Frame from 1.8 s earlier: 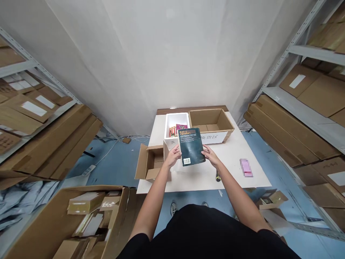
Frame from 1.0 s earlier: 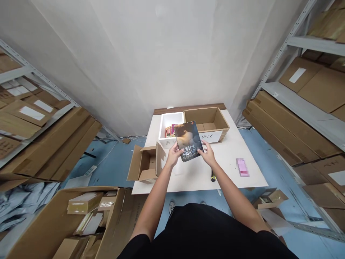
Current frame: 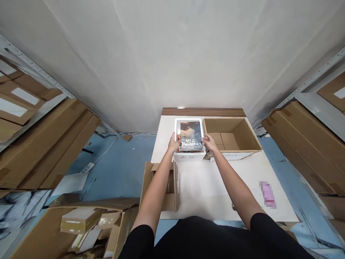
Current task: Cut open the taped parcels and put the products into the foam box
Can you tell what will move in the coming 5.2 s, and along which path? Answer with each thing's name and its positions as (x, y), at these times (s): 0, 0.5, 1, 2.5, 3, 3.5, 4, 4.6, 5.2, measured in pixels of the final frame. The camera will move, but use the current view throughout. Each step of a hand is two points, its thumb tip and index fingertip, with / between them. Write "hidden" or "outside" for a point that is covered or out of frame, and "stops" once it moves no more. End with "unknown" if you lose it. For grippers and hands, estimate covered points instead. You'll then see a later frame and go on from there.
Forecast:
small open cardboard box: (158, 187) (158, 187) (158, 187) (171, 179) (176, 175) (184, 171) (240, 176) (308, 255) (289, 239)
clear plastic wrap: (193, 184) (193, 184) (208, 183) (168, 180) (172, 177) (179, 172) (241, 176) (326, 258) (297, 252)
left hand: (182, 141)/(175, 132) (192, 156)/(189, 148) (196, 188)/(188, 180) (156, 207)/(155, 194) (162, 211)/(164, 203) (164, 212)/(170, 209) (240, 219)/(246, 218) outside (258, 214)/(260, 200)
right hand: (201, 140)/(203, 135) (211, 158)/(210, 152) (218, 186)/(217, 178) (162, 195)/(163, 192) (179, 209)/(179, 199) (189, 212)/(189, 213) (272, 242)/(270, 239) outside (283, 223)/(284, 209)

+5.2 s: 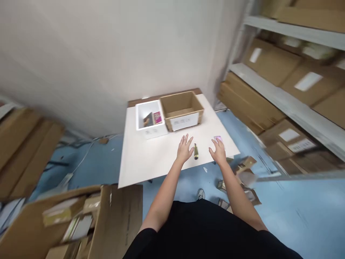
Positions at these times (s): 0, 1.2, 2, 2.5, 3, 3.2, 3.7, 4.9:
small taped cardboard parcel: (61, 212) (61, 212) (67, 214) (21, 236) (27, 207) (71, 176) (153, 144) (166, 149)
left hand: (192, 147)/(193, 138) (34, 258)/outside (78, 212)/(79, 212) (39, 234)/(28, 242) (38, 218)/(23, 218) (74, 190)/(64, 185) (153, 156)/(148, 149) (166, 153)/(159, 143)
right hand: (210, 148)/(211, 140) (45, 222)/(30, 222) (81, 207)/(77, 204) (46, 224)/(39, 220) (52, 205)/(52, 194) (88, 180)/(89, 169) (160, 154)/(161, 145) (196, 150)/(198, 148)

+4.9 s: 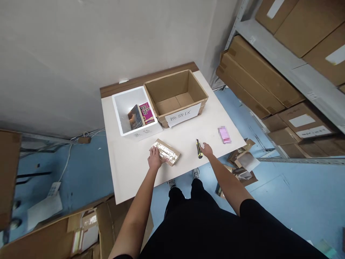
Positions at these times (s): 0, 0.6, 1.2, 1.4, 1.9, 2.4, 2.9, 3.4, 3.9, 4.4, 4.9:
black and yellow utility knife: (199, 149) (162, 145) (162, 149) (165, 151) (182, 157) (183, 146) (177, 144) (182, 153) (182, 152) (184, 153) (182, 155)
left hand: (167, 158)/(157, 146) (171, 159)/(158, 148) (170, 160)/(160, 147) (170, 160)/(160, 147) (169, 160)/(159, 147) (171, 163)/(174, 152) (171, 163)/(172, 155) (173, 165)/(172, 155) (173, 165)/(172, 155) (173, 165)/(172, 156) (171, 157)/(167, 147)
right hand: (200, 148)/(202, 144) (165, 149)/(161, 143) (166, 151)/(162, 146) (169, 155)/(163, 147) (185, 162)/(179, 157) (178, 151)/(185, 141) (175, 148)/(178, 143) (179, 154)/(185, 154) (178, 153)/(185, 153) (180, 154)/(187, 154) (181, 154)/(185, 158)

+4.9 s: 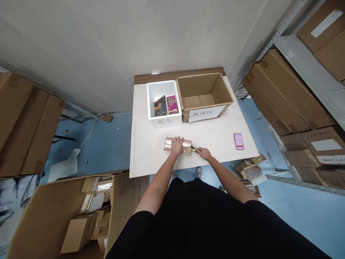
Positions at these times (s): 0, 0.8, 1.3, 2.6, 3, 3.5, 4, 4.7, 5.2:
black and yellow utility knife: (195, 149) (195, 152) (204, 152) (205, 151) (193, 144) (194, 140) (187, 133) (189, 144) (189, 149)
left hand: (185, 148)/(183, 139) (185, 145)/(183, 138) (185, 144)/(183, 139) (185, 145)/(183, 139) (182, 145)/(176, 139) (180, 153)/(187, 145) (179, 153)/(180, 146) (181, 153)/(179, 142) (181, 153)/(179, 142)
right hand: (195, 148)/(197, 152) (193, 154)/(196, 149) (203, 154)/(205, 151) (204, 152)/(206, 150) (188, 144)/(192, 144) (188, 144)/(194, 141) (182, 140)/(188, 134) (188, 146)/(192, 148) (188, 150)/(195, 153)

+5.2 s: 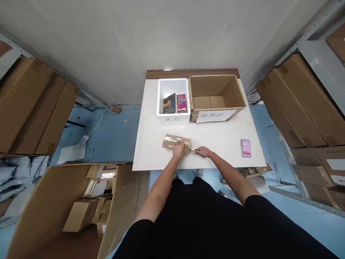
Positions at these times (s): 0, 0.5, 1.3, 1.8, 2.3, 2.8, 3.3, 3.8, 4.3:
small taped cardboard parcel: (177, 143) (177, 143) (177, 146) (177, 146) (187, 150) (172, 148) (184, 144) (178, 145) (182, 144)
black and yellow utility knife: (194, 150) (194, 150) (193, 150) (197, 146) (200, 142) (180, 148) (198, 147) (184, 148) (180, 136)
left hand: (185, 153)/(184, 142) (184, 146)/(184, 137) (185, 144)/(184, 138) (185, 145)/(183, 138) (185, 153)/(182, 143) (170, 153)/(168, 148) (184, 150)/(182, 147) (178, 153)/(174, 137) (184, 149)/(176, 137)

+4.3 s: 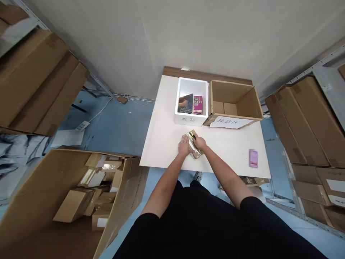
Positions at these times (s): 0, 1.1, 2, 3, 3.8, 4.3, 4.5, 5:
black and yellow utility knife: (192, 137) (191, 136) (204, 154) (208, 144) (207, 148) stops
left hand: (195, 150)/(189, 137) (196, 150)/(188, 136) (194, 151)/(188, 137) (198, 153)/(199, 149) (197, 157)/(198, 145) stops
right hand: (191, 139)/(192, 136) (189, 139)/(191, 137) (206, 159)/(203, 155) (202, 146)/(206, 142) (205, 149)/(210, 150) (207, 150)/(211, 154) (206, 148)/(210, 151) (205, 150)/(209, 152)

